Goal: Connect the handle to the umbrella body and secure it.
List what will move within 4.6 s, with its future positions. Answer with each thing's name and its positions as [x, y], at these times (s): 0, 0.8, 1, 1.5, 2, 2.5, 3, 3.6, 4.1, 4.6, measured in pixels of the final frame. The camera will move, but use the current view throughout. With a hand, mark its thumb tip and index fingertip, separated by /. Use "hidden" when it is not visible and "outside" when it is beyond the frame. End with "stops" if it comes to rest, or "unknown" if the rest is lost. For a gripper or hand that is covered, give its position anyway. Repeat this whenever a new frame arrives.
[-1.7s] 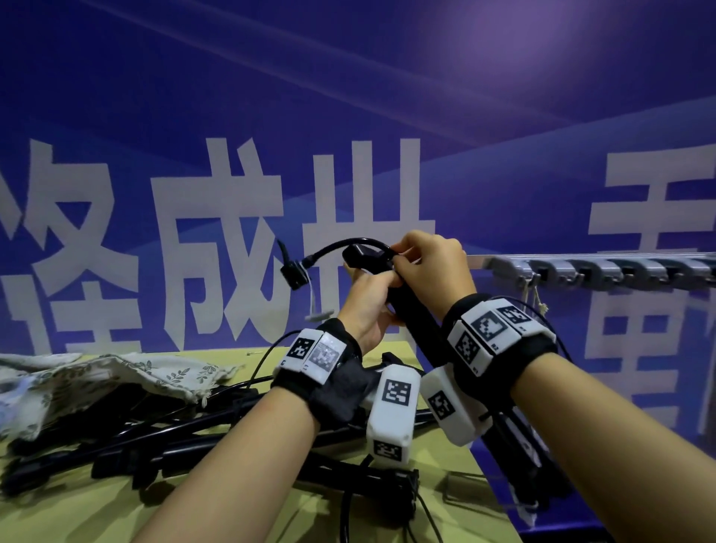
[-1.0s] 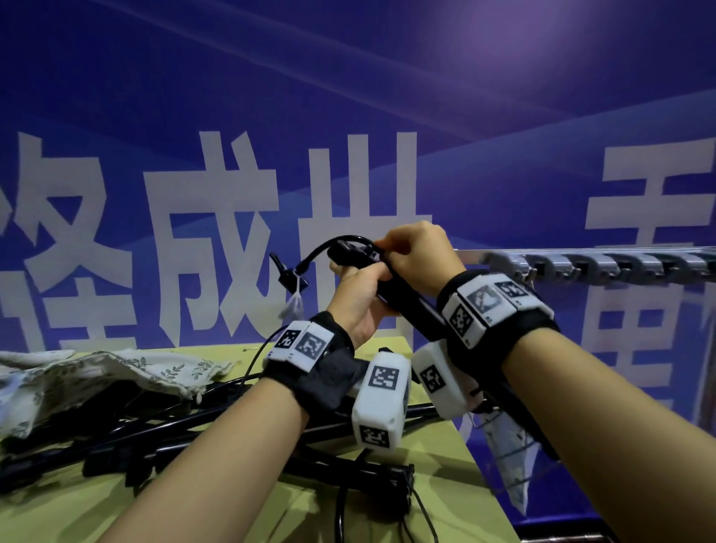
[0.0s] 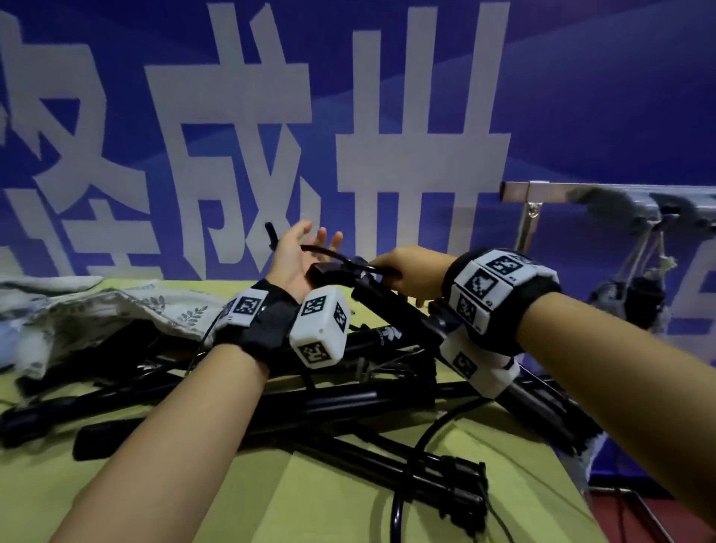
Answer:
black bicycle pump with hose: [436, 338] [450, 352] [431, 343] [426, 351] [440, 375] [412, 342] [423, 363] [422, 369] [418, 372] [414, 373]
small metal inflation needle: hidden [349, 287] [349, 287] hidden hidden hidden [414, 293] [398, 294] [385, 295] [379, 303]
left hand: [316, 223]/[320, 229] [306, 305]/[308, 284] [305, 307]/[315, 286] [311, 301]/[318, 282] [315, 291]/[317, 271] [353, 233]/[345, 251] [366, 273]/[365, 287] [365, 280]/[359, 279] [366, 279]/[360, 283] [368, 287]/[362, 286]
right hand: [387, 278]/[365, 277] [371, 285]/[380, 287] [352, 291]/[364, 294] [348, 310]/[355, 309] [339, 225]/[346, 242] [382, 255]/[384, 257] [420, 283]/[416, 284] [407, 283]/[400, 283] [401, 286]/[397, 281] [387, 289]/[387, 287]

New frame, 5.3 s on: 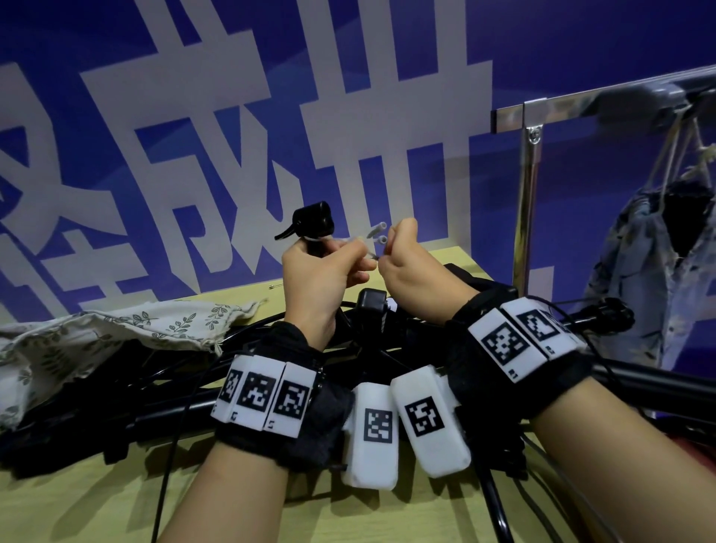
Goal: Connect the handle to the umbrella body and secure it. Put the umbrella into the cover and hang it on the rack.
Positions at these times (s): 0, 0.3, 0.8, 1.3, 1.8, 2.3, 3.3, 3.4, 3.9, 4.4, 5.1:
black bicycle pump with hose: [434, 339] [434, 338] [437, 338] [437, 337] [459, 331] [568, 361] [658, 280] [688, 257] [676, 269] [517, 220] [465, 219]
leaf-print drawstring bag: [117, 330] [117, 330] [117, 330] [117, 330] [117, 330] [117, 330] [117, 330] [117, 330] [117, 330] [117, 330] [34, 355]
small metal inflation needle: [375, 257] [367, 257] [366, 260] [377, 262] [376, 259] [383, 207] hidden hidden hidden hidden hidden
left hand: [362, 245]/[346, 252] [352, 247]/[339, 251] [350, 252]/[338, 251] [360, 264]/[342, 260] [355, 249]/[338, 252] [354, 226]/[350, 227] [402, 187]/[417, 169] [409, 184]/[422, 170] [433, 209]/[441, 200] [190, 233]/[208, 243] [226, 329]/[237, 321]
right hand: [385, 258]/[383, 247] [382, 250]/[363, 249] [366, 254]/[359, 252] [367, 268]/[363, 283] [387, 266]/[381, 268] [539, 388]/[521, 346] [517, 273]/[503, 244] [546, 275]/[518, 230] [504, 265]/[450, 173] [413, 236]/[354, 177] [370, 243]/[321, 193]

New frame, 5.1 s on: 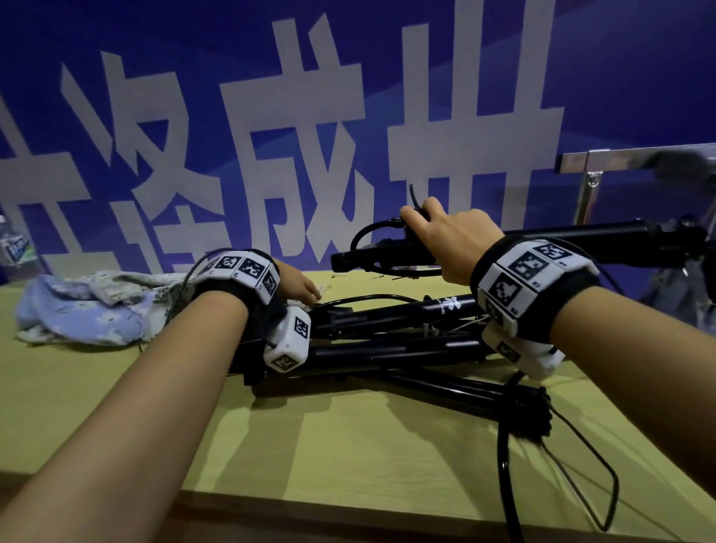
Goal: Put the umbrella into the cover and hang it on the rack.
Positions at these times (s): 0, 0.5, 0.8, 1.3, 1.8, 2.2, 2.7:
black bicycle pump with hose: [526, 244] [551, 248] [620, 241] outside outside outside outside
leaf-print drawstring bag: [179, 297] [286, 279] [323, 198] [458, 357] [454, 373] [503, 327] [651, 354]
left hand: [314, 301]/[318, 298] [288, 248]/[279, 252] [277, 71]/[295, 65] [459, 312]/[439, 340] [477, 333]/[446, 323] [478, 235]/[463, 237] [624, 295]/[626, 257]
right hand: [444, 251]/[412, 208] [470, 252]/[444, 201] [526, 239]/[502, 175] [658, 283]/[647, 210] [666, 317]/[654, 232] [710, 326]/[688, 242] outside

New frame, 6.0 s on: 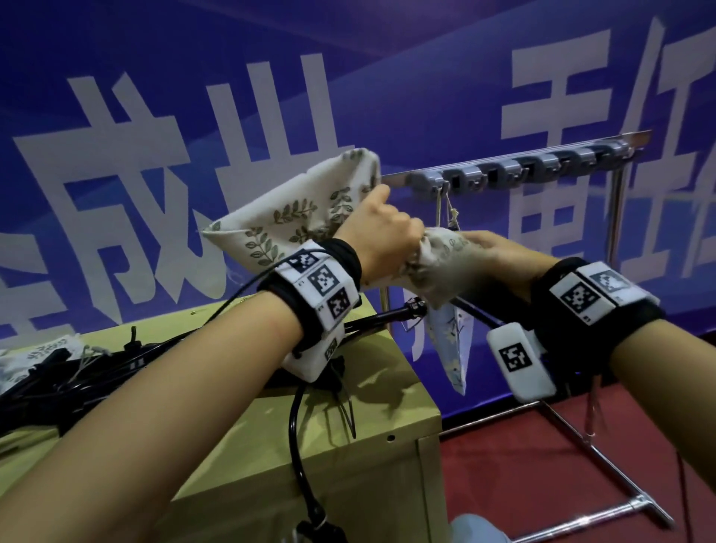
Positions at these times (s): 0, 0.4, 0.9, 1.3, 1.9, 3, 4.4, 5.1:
black bicycle pump with hose: [487, 297] [452, 185] [442, 23] [476, 64] [472, 178] [507, 280] [497, 291] [496, 301]
leaf-print drawstring bag: [319, 213] [285, 186] [442, 170] [507, 223] [533, 289] [518, 403] [500, 360] [521, 384]
left hand: [393, 239]/[389, 256] [354, 179]/[353, 183] [436, 120]/[422, 123] [497, 154]/[489, 144] [510, 210]/[504, 200] [533, 330]/[524, 307] [510, 316]/[504, 301] [475, 324]/[485, 310]
right hand: [434, 270]/[418, 249] [505, 193]/[489, 168] [517, 119]/[518, 81] [539, 136]/[511, 113] [567, 173]/[550, 174] [485, 251]/[506, 255] [530, 344]/[540, 368] [529, 344]/[524, 342]

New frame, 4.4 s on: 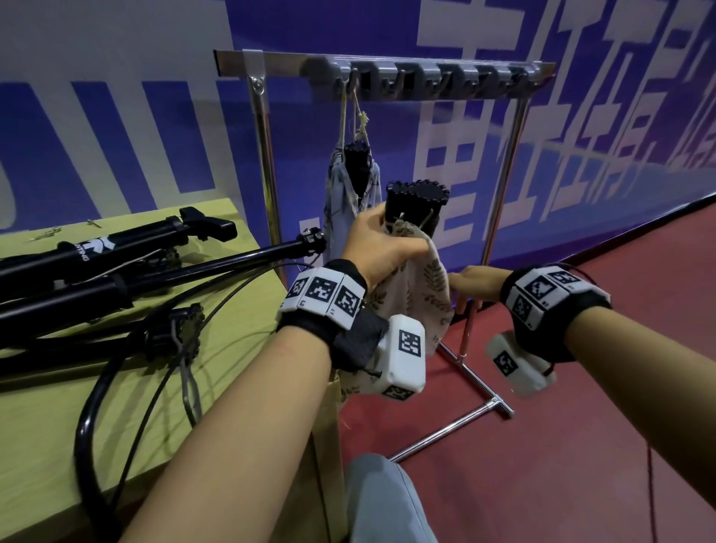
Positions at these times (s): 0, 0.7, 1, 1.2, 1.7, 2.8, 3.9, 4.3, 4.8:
black bicycle pump with hose: [414, 218] [411, 231] [412, 236] [407, 243] [421, 229] [419, 282] [424, 274] [412, 277] [409, 285]
leaf-print drawstring bag: [412, 302] [430, 327] [425, 321] [431, 317] [440, 332] [445, 371] [448, 348] [430, 339] [441, 357]
left hand: [425, 249]/[421, 230] [384, 260]/[398, 241] [381, 258]/[401, 241] [385, 245]/[401, 240] [375, 246]/[387, 237] [413, 293]/[409, 301] [389, 272]/[411, 272] [373, 249]/[394, 239] [391, 267]/[380, 263]
right hand: [438, 281]/[444, 306] [438, 282]/[433, 280] [448, 321]/[439, 309] [463, 286]/[455, 277] [502, 247]/[499, 246] [505, 276]/[497, 277] [500, 253]/[488, 233] [475, 247]/[465, 240] [464, 235]/[464, 260]

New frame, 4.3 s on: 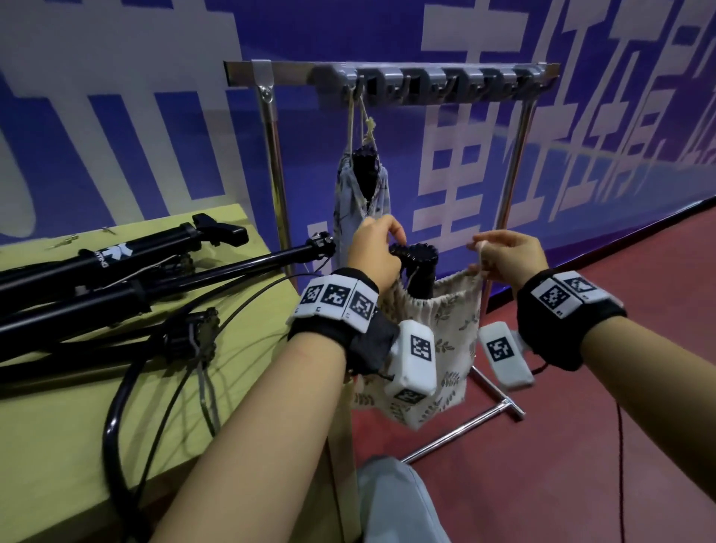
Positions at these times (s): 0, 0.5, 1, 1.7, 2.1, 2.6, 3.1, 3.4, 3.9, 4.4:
black bicycle pump with hose: [420, 280] [416, 288] [432, 281] [410, 269] [400, 270] [426, 263] [424, 296] [419, 307] [418, 292] [414, 296]
leaf-print drawstring bag: [439, 341] [450, 359] [437, 368] [434, 350] [423, 364] [429, 347] [441, 374] [444, 391] [423, 383] [421, 375]
left hand: [381, 252]/[402, 243] [399, 270]/[388, 266] [423, 266]/[420, 288] [377, 257]/[395, 247] [368, 239]/[369, 236] [382, 216]/[392, 204] [431, 274]/[426, 262] [426, 283]/[419, 280] [394, 254]/[398, 245] [403, 258]/[394, 249]
right hand: [482, 249]/[472, 242] [471, 238]/[472, 262] [476, 255]/[463, 272] [473, 246]/[455, 258] [467, 237]/[448, 243] [449, 233]/[438, 244] [448, 248]/[435, 258] [448, 278]/[428, 271] [435, 261]/[433, 278] [447, 274]/[423, 272]

